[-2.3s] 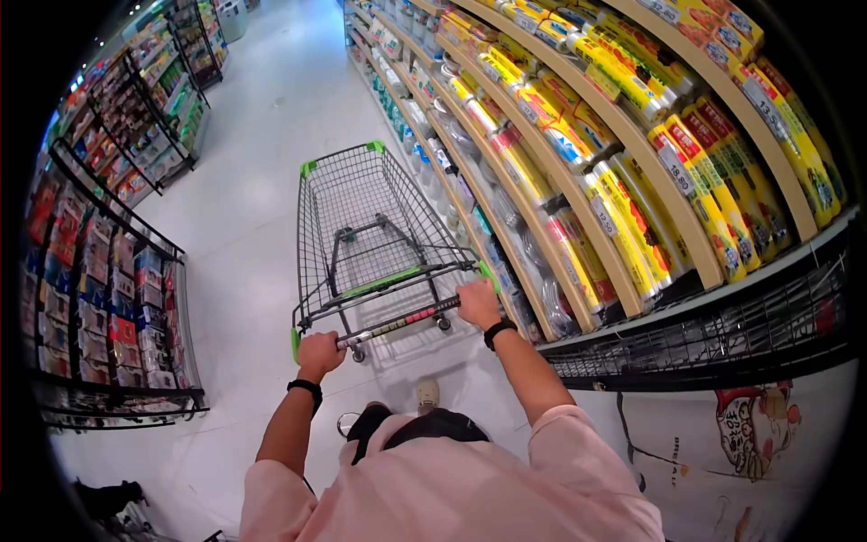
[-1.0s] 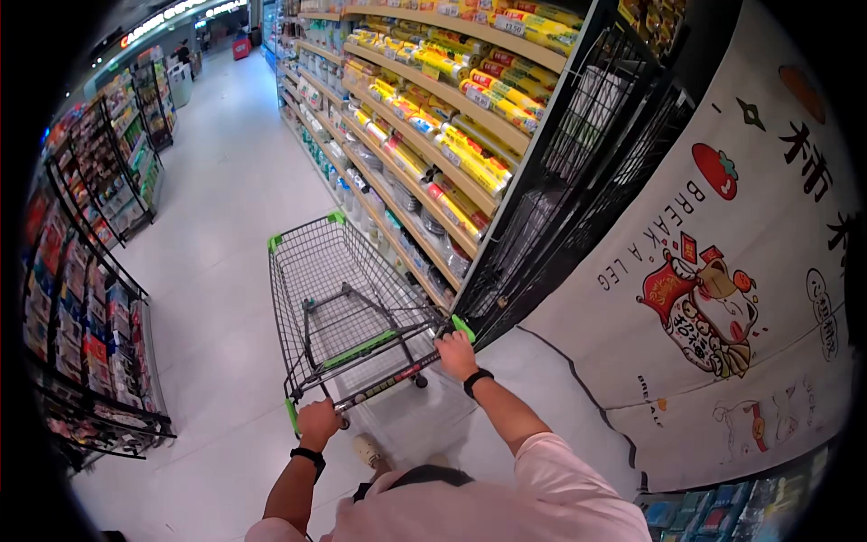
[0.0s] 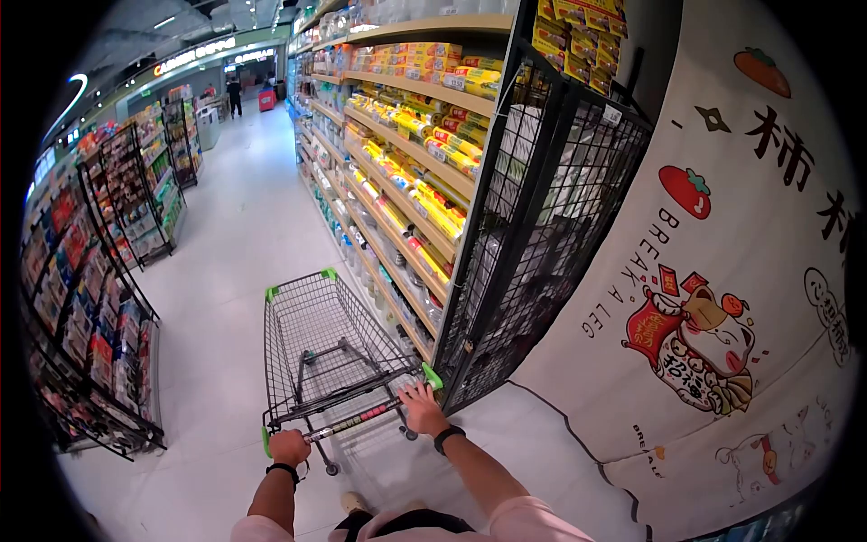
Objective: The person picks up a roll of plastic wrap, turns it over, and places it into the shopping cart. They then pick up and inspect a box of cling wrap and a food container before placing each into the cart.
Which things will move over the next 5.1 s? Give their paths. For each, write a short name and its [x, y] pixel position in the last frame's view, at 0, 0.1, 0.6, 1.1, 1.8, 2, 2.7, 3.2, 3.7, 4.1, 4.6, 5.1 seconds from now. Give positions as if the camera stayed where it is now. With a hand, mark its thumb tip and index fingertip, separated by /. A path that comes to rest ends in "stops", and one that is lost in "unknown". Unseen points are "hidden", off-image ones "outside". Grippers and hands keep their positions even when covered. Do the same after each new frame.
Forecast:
wire shopping cart with green corners: [332, 355] [332, 355] [326, 346] [315, 322] [297, 299] [297, 292] [299, 273] [298, 259] [301, 259] [298, 265] stops
yellow plastic wrap roll with red logo: [482, 62] [482, 62] [482, 62] [482, 62] [482, 62] [482, 62] [482, 62] [482, 61] [494, 62] [468, 49] [412, 147] [386, 218]
left hand: [306, 442]/[297, 443] [305, 441]/[296, 442] [296, 426]/[289, 427] [277, 383]/[270, 381] [263, 334]/[254, 339] [271, 329]/[273, 323] [322, 292]/[321, 290] [320, 271]/[321, 271] [322, 271]/[320, 277] [324, 274]/[327, 265] [349, 196]/[358, 196] [371, 203]/[382, 183]
right hand: [413, 414]/[400, 389] [412, 414]/[400, 389] [398, 402]/[387, 377] [363, 364]/[362, 340] [334, 314]/[337, 303] [330, 308]/[336, 300] [383, 190]/[389, 187] [484, 63]/[493, 57] [501, 65]/[510, 63] [467, 53]/[479, 51] [393, 174]/[415, 162] [380, 222]/[394, 202]

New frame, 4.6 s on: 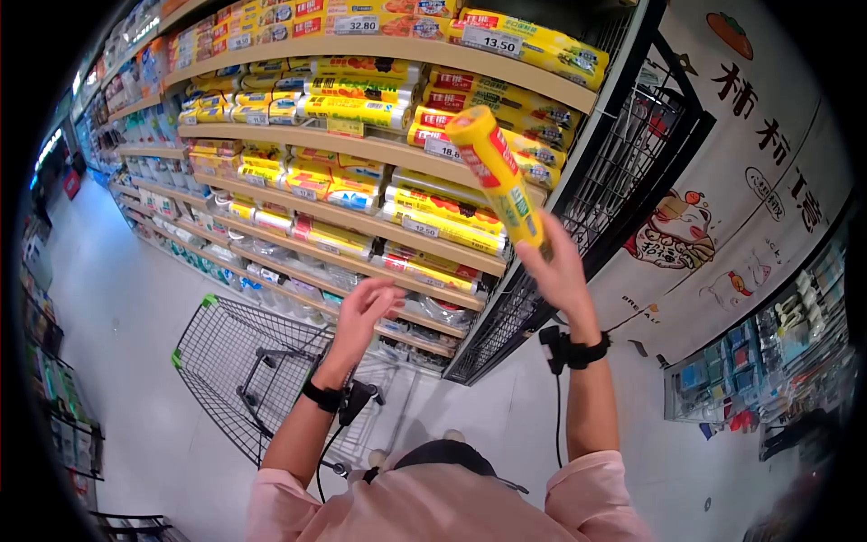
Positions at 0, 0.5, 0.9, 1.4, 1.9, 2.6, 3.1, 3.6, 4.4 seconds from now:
yellow plastic wrap roll with red logo: [497, 179] [518, 307] [472, 263] [453, 250] [453, 264] [415, 287] [319, 266] [280, 337] [267, 388]
left hand: [392, 295]/[393, 282] [515, 311]/[526, 275] [507, 283]/[493, 249] [368, 262]/[383, 257] [393, 290]/[424, 309] [403, 343]/[389, 336] [265, 309]/[244, 281] [263, 395]/[254, 373] [261, 414]/[252, 406]
right hand: [517, 246]/[531, 211] [488, 310]/[493, 273] [480, 301]/[486, 265] [503, 268]/[515, 222] [493, 254]/[499, 207] [434, 240]/[434, 249] [395, 233]/[377, 220] [301, 301]/[302, 284] [373, 358]/[376, 352]

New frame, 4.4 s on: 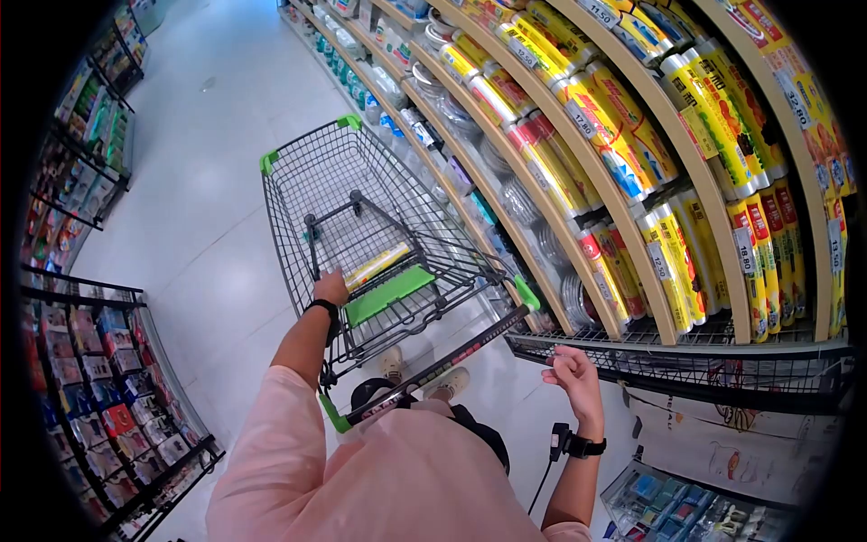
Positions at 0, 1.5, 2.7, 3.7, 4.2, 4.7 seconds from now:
yellow plastic wrap roll with red logo: [371, 268] hidden hidden [392, 259] stops
yellow plastic wrap roll with fruit print: [680, 260] [680, 260] [688, 266] [696, 264] [681, 292] [717, 334]
left hand: [344, 290]/[337, 274] [565, 364]/[570, 354] [693, 226]/[691, 197] [694, 226]/[691, 197] [667, 221]/[664, 219] [721, 313]/[724, 281]
right hand: [557, 361]/[557, 351] [635, 388]/[640, 379] [711, 299]/[718, 297] [716, 317]/[725, 320] [714, 343]/[717, 333] [740, 381]/[745, 363]

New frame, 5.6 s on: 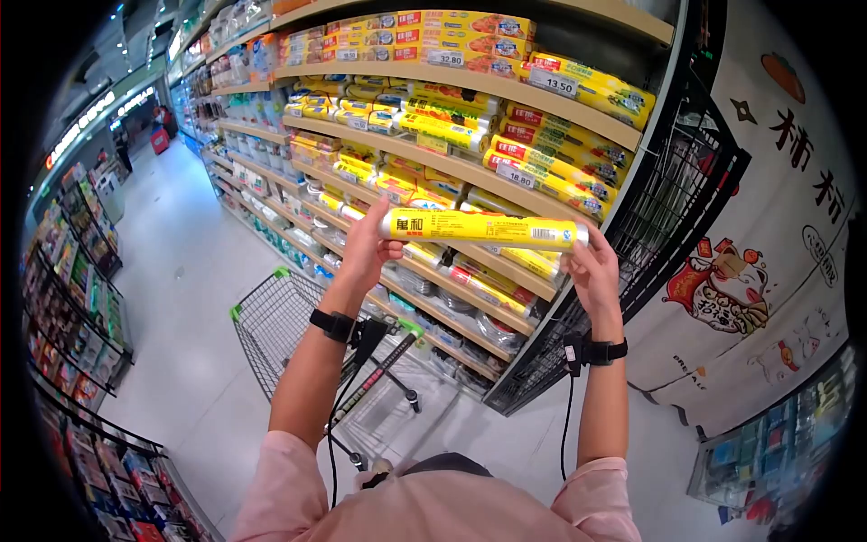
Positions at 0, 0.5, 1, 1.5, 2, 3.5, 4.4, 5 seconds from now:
yellow plastic wrap roll with fruit print: [484, 229] [462, 222] [512, 270] [475, 263] [466, 267] [367, 294] [308, 350] [310, 348]
left hand: [383, 202]/[398, 217] [416, 214]/[401, 202] [503, 295]/[495, 235] [495, 288]/[469, 201] [472, 269]/[446, 235] [344, 327]/[348, 294] [301, 367]/[299, 366] [305, 357]/[306, 352]
right hand: [577, 242]/[575, 219] [548, 239]/[533, 238] [504, 248]/[488, 239] [485, 238]/[472, 236] [484, 231]/[466, 243] [404, 280]/[409, 256] [396, 393]/[398, 388] [400, 388]/[401, 383]

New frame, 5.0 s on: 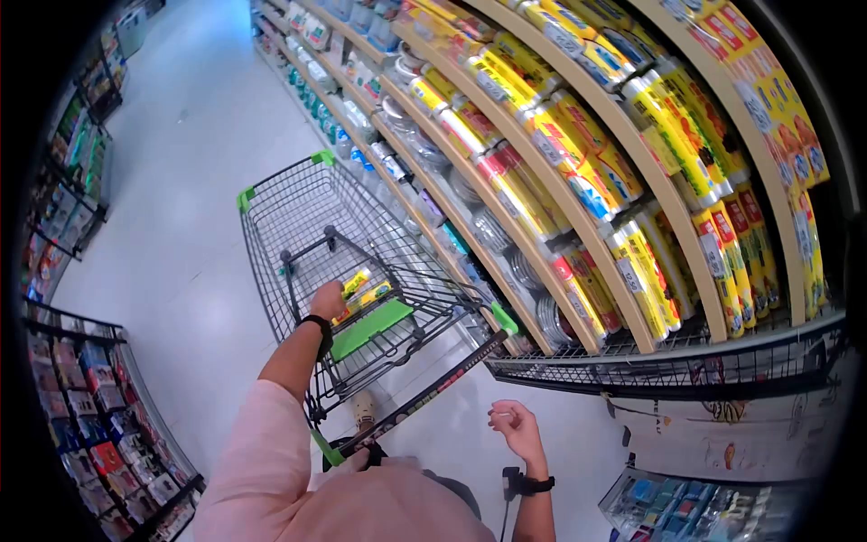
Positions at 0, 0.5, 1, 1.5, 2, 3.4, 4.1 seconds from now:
wire shopping cart with green corners: [352, 282] [352, 282] [351, 296] [341, 283] [304, 239] [292, 185] [300, 188]
yellow plastic wrap roll with fruit print: [348, 289] [297, 232] stops
left hand: [339, 299]/[341, 291] [408, 340]/[408, 336] [422, 414]/[407, 399] [403, 409]/[381, 410] [343, 353]/[321, 351] [344, 238]/[340, 227] [372, 74]/[374, 102]
right hand: [494, 416]/[494, 407] [517, 403]/[515, 393] [552, 390]/[552, 370] [489, 369]/[486, 342] [440, 317]/[427, 292] [504, 207]/[508, 194] outside

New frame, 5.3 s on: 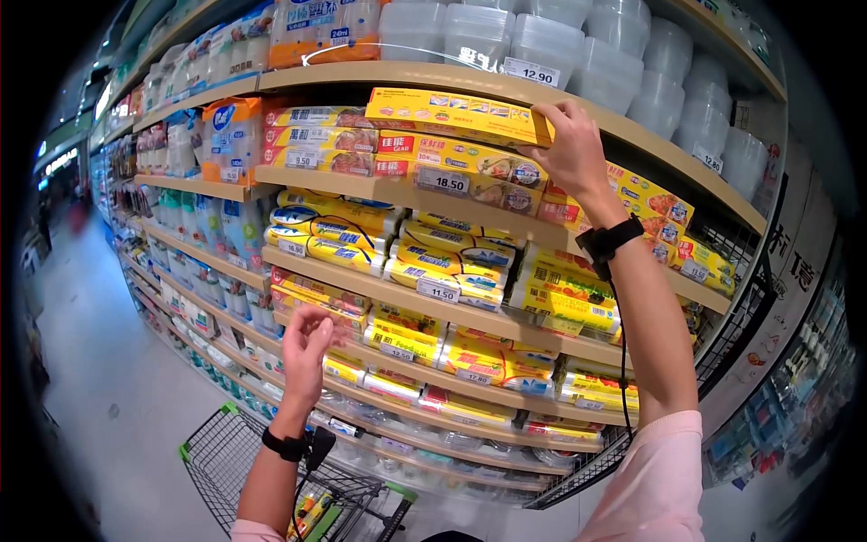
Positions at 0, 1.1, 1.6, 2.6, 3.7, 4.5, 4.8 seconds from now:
yellow Glad cling wrap box: [461, 117] [518, 296] [492, 275] [495, 269] [449, 312] [441, 395] [402, 458]
left hand: [326, 320]/[327, 314] [444, 294]/[434, 255] [393, 263]/[391, 235] [377, 257]/[393, 246] [359, 318]/[348, 302] [375, 426]/[362, 406] [366, 506]/[343, 480]
right hand: [530, 147]/[537, 111] [597, 320]/[626, 286] [607, 299]/[597, 264] [606, 293]/[588, 292] [552, 336]/[559, 296] [532, 389]/[529, 348] [464, 435]/[454, 406]

